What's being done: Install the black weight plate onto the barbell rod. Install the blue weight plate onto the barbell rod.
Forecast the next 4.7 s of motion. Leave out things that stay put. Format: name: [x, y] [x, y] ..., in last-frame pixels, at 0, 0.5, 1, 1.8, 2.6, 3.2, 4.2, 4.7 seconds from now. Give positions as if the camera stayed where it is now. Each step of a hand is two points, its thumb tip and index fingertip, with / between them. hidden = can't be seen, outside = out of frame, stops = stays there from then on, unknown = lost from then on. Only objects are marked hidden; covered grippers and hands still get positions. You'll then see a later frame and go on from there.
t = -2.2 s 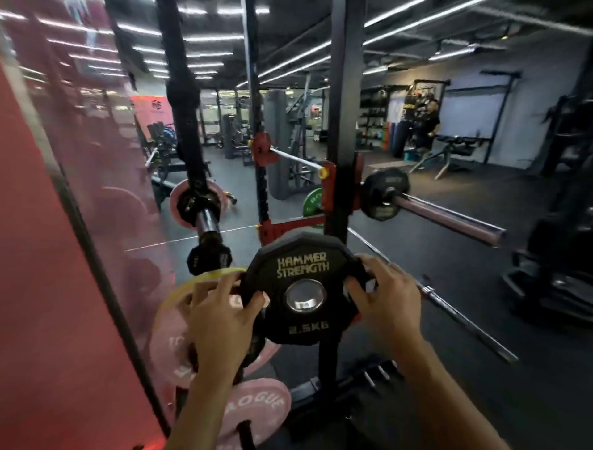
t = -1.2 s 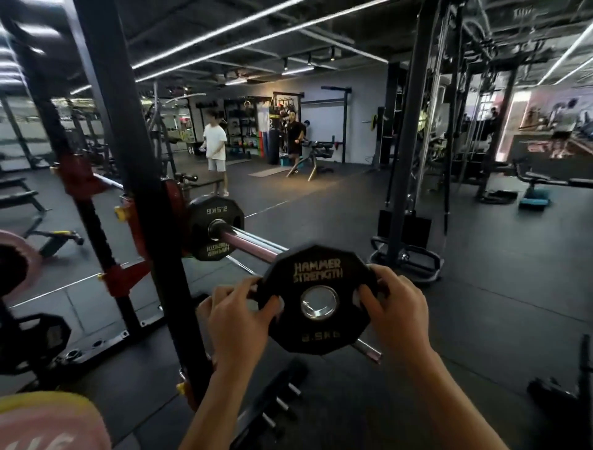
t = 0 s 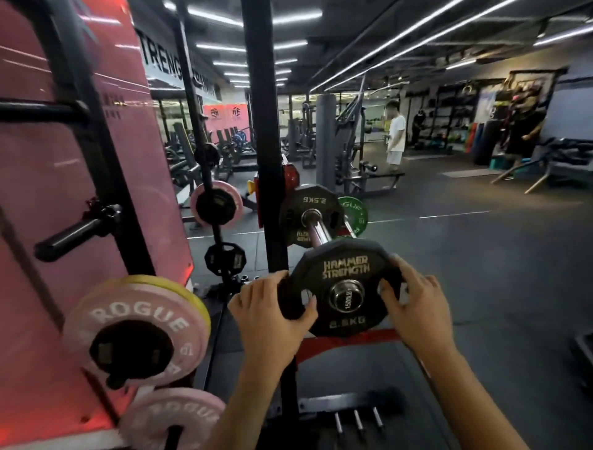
black Hammer Strength 2.5 kg plate: [346, 292] [345, 292] [331, 266] [314, 221] stops
left hand: [314, 298]/[287, 276] [330, 296]/[282, 262] [319, 268]/[282, 248] [303, 216]/[275, 204] [298, 225]/[278, 216] [315, 280]/[286, 257] outside outside
right hand: [385, 285]/[395, 255] [376, 287]/[411, 249] [356, 257]/[383, 229] [327, 213]/[344, 197] [338, 220]/[357, 202] [388, 263]/[401, 238] outside outside

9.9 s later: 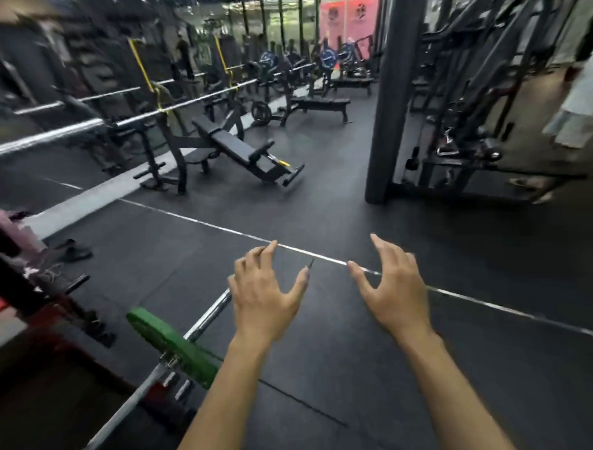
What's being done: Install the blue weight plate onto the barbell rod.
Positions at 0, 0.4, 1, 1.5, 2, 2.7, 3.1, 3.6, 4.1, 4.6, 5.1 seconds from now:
left hand: [305, 269]/[274, 242] [318, 175]/[299, 168] [304, 125]/[287, 124] [250, 111]/[235, 113] [216, 104]/[202, 105] [143, 107]/[128, 112] [101, 113]/[87, 118] [50, 123]/[36, 130] outside outside outside
right hand: [354, 263]/[375, 237] [340, 175]/[354, 163] [318, 123]/[323, 118] [260, 112]/[261, 106] [219, 102]/[218, 98] [147, 103]/[142, 99] [104, 110]/[97, 107] [47, 118]/[34, 120] outside outside outside

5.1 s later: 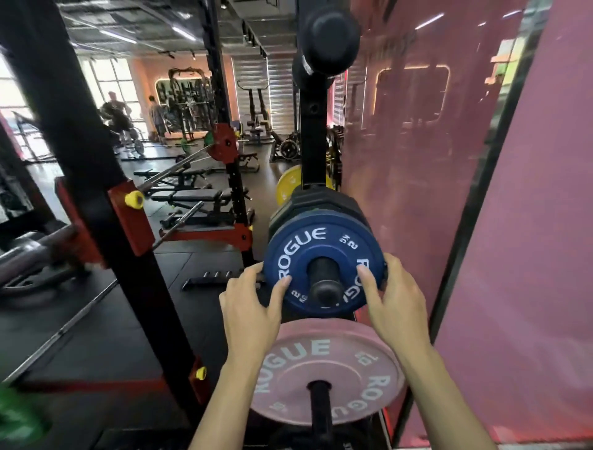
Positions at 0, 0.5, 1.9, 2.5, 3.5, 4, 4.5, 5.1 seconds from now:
blue Rogue 2 kg plate: [323, 265] [324, 348] outside outside outside outside outside [62, 251]
left hand: [285, 277]/[269, 268] [264, 350]/[257, 347] outside outside outside outside outside outside
right hand: [362, 269]/[375, 258] [379, 351]/[393, 338] outside outside outside outside outside [35, 255]/[80, 239]

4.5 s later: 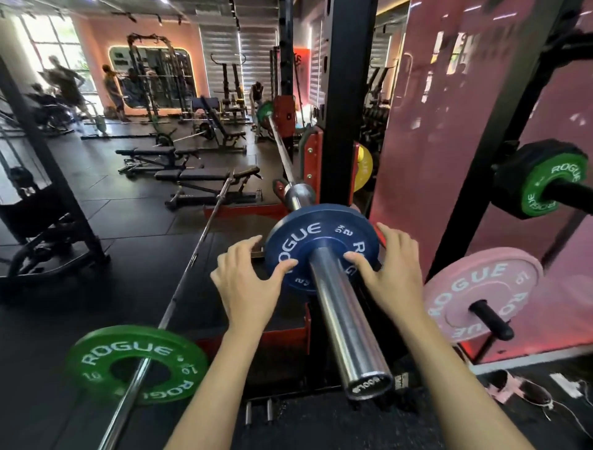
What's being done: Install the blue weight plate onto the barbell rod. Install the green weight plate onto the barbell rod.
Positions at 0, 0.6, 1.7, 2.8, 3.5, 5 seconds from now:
blue Rogue 2 kg plate: [322, 251] [301, 200] stops
small green Rogue 1 kg plate: [553, 186] [553, 186] [553, 186] [553, 186] [553, 186] outside
left hand: [293, 259]/[260, 239] [284, 204]/[256, 194] [336, 357]/[312, 331] outside [554, 209]/[525, 204] [576, 208]/[555, 213]
right hand: [350, 251]/[379, 226] [322, 199]/[345, 186] [415, 327]/[439, 300] outside outside outside

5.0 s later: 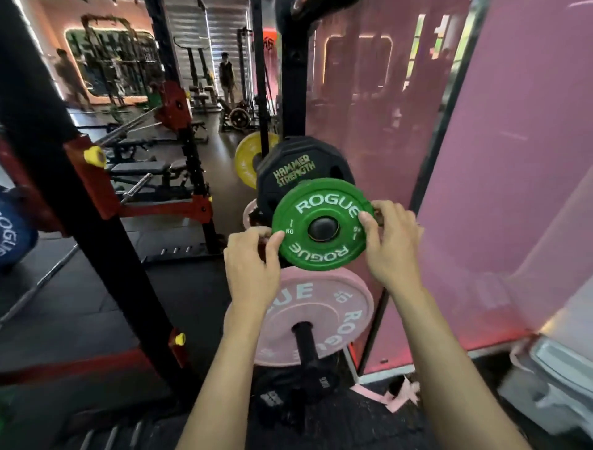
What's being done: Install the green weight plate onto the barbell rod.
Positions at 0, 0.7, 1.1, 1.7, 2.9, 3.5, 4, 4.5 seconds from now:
small green Rogue 1 kg plate: [322, 225] [315, 320] outside outside outside outside outside outside
left hand: [277, 232]/[272, 236] [242, 333]/[243, 329] outside unknown
right hand: [366, 212]/[367, 210] [377, 314]/[374, 304] [276, 439]/[274, 410] outside outside outside/[25, 203] outside outside

